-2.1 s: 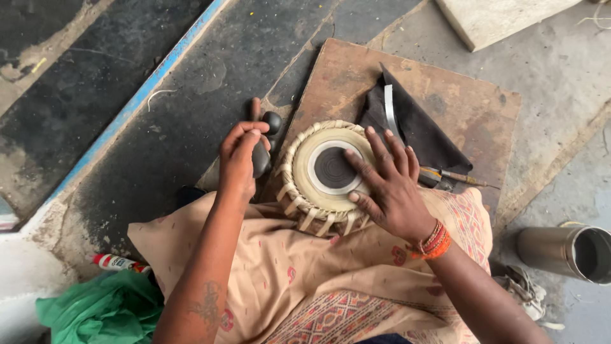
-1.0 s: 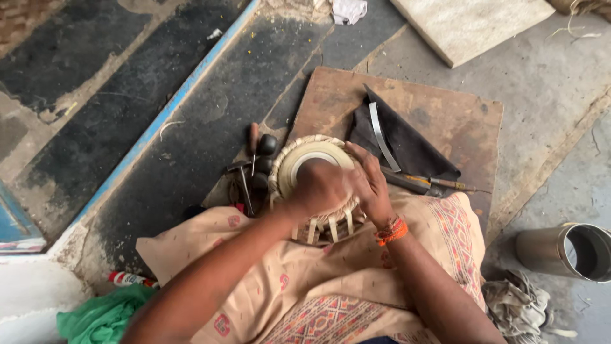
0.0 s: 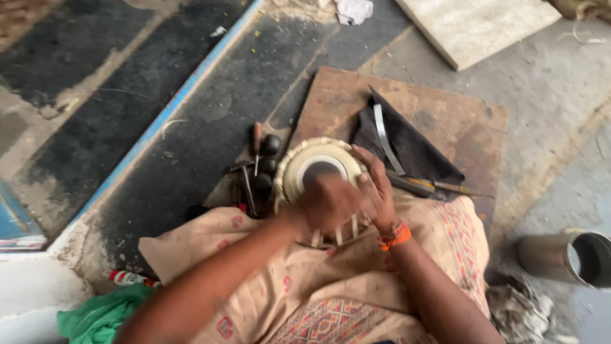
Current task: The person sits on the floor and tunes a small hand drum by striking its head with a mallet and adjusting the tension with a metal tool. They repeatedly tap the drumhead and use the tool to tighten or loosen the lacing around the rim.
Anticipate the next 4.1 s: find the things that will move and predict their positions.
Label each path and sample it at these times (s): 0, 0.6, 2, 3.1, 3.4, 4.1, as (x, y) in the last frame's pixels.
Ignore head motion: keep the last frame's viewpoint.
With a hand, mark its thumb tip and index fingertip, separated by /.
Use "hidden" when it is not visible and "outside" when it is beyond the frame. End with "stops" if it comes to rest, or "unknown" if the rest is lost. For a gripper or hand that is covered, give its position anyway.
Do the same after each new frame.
left hand: (331, 168)/(331, 158) (341, 163)/(340, 156) (363, 167)/(363, 160) (340, 157)/(339, 154) (333, 154)/(334, 144) (324, 160)/(326, 153)
right hand: (360, 174)/(357, 150) (361, 175)/(356, 150) (329, 240)/(358, 190) (369, 197)/(363, 150) (335, 236)/(364, 171) (334, 244)/(364, 176)

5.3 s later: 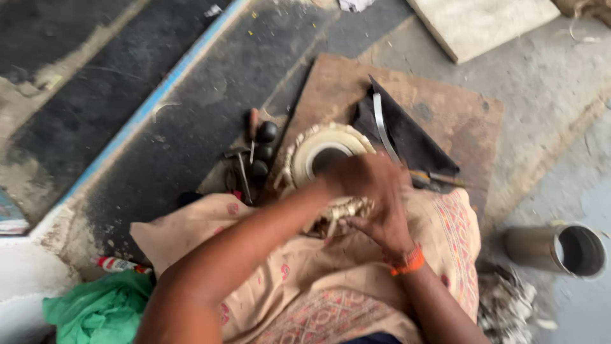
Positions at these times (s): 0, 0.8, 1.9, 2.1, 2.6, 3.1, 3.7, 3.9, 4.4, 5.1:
smooth dark stone: hidden hidden (273, 189) (272, 190) (264, 208) (273, 211) (277, 218) (272, 223) (265, 209) (269, 205)
left hand: (375, 136)/(381, 131) (372, 139)/(368, 134) (296, 152)/(294, 150) (297, 151)/(294, 146) (290, 173)/(280, 167) (304, 181)/(289, 184) (308, 190)/(290, 182) (297, 190)/(284, 180) (271, 174)/(264, 178) (272, 168)/(260, 181)
right hand: (341, 222)/(371, 168) (345, 222)/(384, 161) (344, 209)/(346, 170) (358, 201)/(350, 166) (360, 178)/(366, 141) (347, 196)/(351, 155) (344, 206)/(344, 165) (373, 186)/(373, 149) (367, 207)/(361, 163) (346, 215)/(343, 172)

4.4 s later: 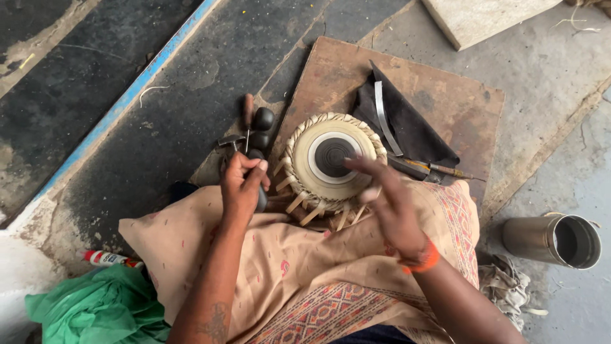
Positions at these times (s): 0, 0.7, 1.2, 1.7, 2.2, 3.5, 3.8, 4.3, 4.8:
smooth dark stone: (259, 199) (262, 195) (267, 203) (268, 202) (272, 172) (273, 198) hidden hidden hidden
left hand: (265, 163)/(257, 166) (266, 157)/(253, 169) (279, 163)/(276, 160) (280, 165)/(277, 159) (299, 125)/(290, 126) (296, 160)/(279, 136) (314, 212)/(274, 143) (323, 216)/(275, 154) (324, 219)/(274, 156)
right hand: (365, 197)/(359, 152) (343, 205)/(341, 161) (348, 209)/(350, 165) (350, 207)/(343, 169) (388, 160)/(373, 127) (339, 190)/(339, 148) (334, 205)/(325, 169) (343, 211)/(337, 173) (337, 215)/(335, 169)

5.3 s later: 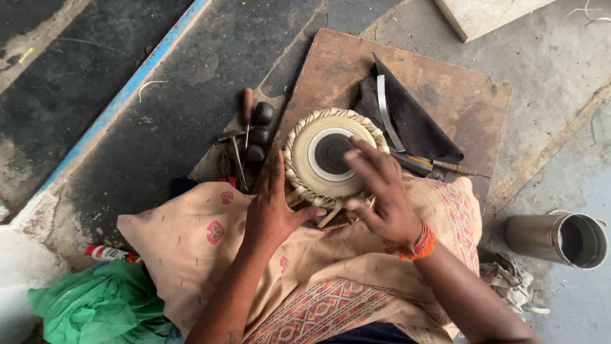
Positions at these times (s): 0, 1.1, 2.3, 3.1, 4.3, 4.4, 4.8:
left hand: (325, 213)/(275, 149) (324, 192)/(275, 130) (319, 197)/(271, 135) (320, 200)/(270, 135) stops
right hand: (348, 201)/(349, 154) (342, 179)/(338, 139) (347, 166)/(352, 124) (345, 192)/(339, 150) (345, 181)/(343, 141) (361, 170)/(361, 128) (337, 185)/(332, 148)

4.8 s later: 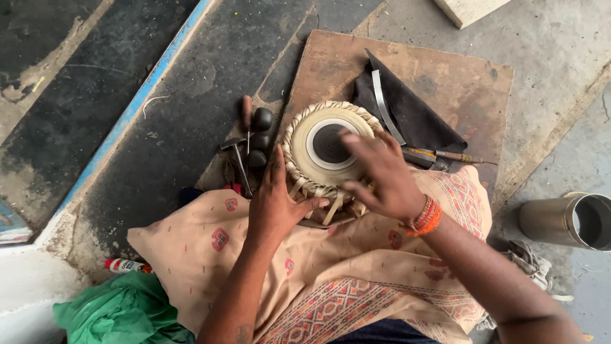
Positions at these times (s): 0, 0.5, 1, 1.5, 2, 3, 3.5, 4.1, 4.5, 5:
left hand: (328, 203)/(272, 143) (324, 207)/(271, 146) (326, 209)/(273, 150) (325, 215)/(270, 153) (321, 211)/(267, 152) (322, 217)/(267, 158) (322, 219)/(266, 158) (322, 216)/(267, 156) (333, 214)/(273, 163) (316, 211)/(268, 152)
right hand: (342, 183)/(334, 147) (338, 206)/(328, 160) (332, 223)/(317, 179) (347, 195)/(342, 152) (345, 205)/(325, 172) (339, 224)/(322, 183) (354, 207)/(348, 163) (339, 212)/(328, 172) (339, 217)/(332, 176) (340, 209)/(328, 169)

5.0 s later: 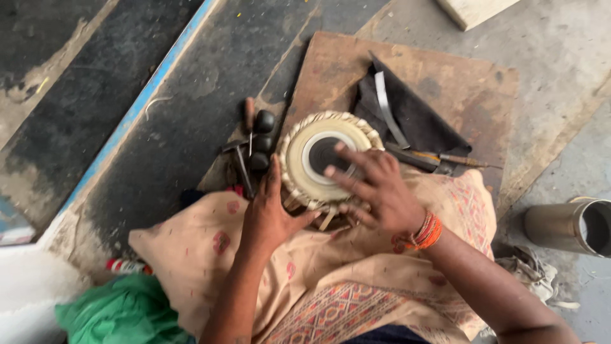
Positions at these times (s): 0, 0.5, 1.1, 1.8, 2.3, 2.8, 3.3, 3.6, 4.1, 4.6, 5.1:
left hand: (318, 213)/(270, 154) (319, 212)/(272, 153) (330, 215)/(274, 159) (330, 219)/(277, 169) (322, 216)/(278, 170) (317, 222)/(294, 199) (314, 204)/(286, 183) (327, 225)/(304, 201) (314, 204)/(286, 173) (324, 223)/(300, 195) (318, 208)/(282, 170)
right hand: (341, 212)/(330, 172) (345, 210)/(333, 171) (341, 201)/(336, 157) (340, 213)/(325, 176) (346, 209)/(338, 167) (369, 156)/(369, 114) (389, 183)/(371, 138) (349, 180)/(341, 141) (350, 211)/(341, 171) (351, 180)/(345, 139) (343, 208)/(334, 169)

